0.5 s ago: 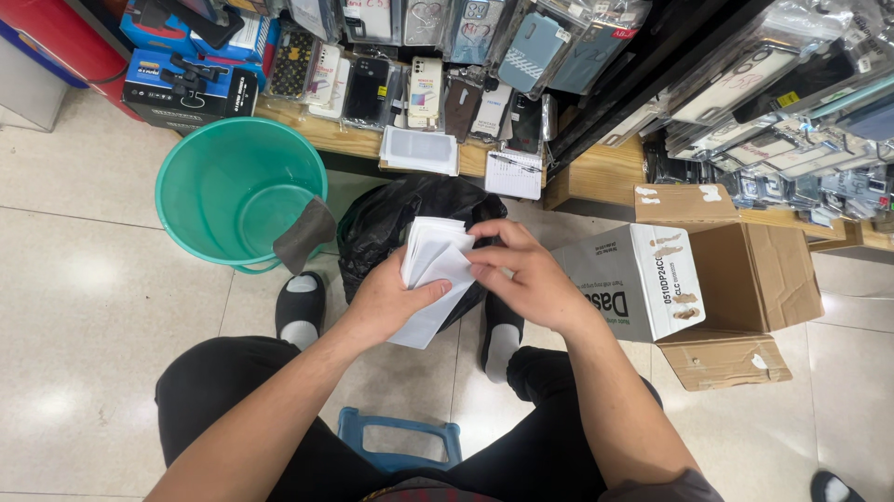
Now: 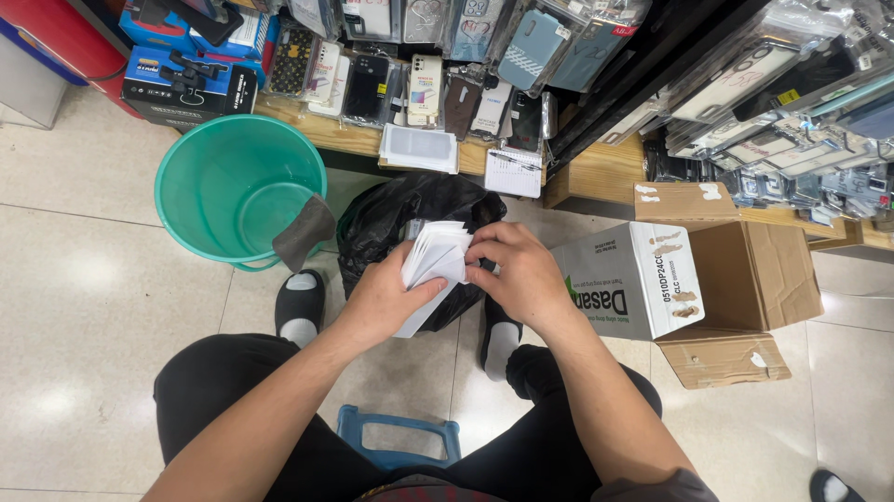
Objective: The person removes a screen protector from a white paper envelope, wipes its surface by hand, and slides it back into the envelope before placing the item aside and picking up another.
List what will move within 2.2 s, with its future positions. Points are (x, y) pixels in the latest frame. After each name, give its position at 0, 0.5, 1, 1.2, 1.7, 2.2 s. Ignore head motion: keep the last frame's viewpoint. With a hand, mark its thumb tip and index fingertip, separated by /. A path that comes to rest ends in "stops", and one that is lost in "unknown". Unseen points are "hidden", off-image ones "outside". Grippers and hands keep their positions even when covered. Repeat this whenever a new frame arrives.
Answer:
stack of white paper envelopes: (432, 275) (435, 292) (428, 296) (430, 299) (427, 295) (433, 290)
black screen protector: hidden (471, 257) (486, 255) (438, 298) (433, 322) (443, 285)
left hand: (443, 280)/(423, 249) (452, 304)/(443, 272) (432, 258)/(445, 271) (429, 243)/(461, 260) (424, 244)/(456, 268) (432, 244)/(474, 275)
right hand: (467, 269)/(469, 261) (480, 266)/(485, 257) (531, 212)/(531, 210) (459, 251)/(461, 245) (445, 278)/(450, 262) (470, 241)/(482, 225)

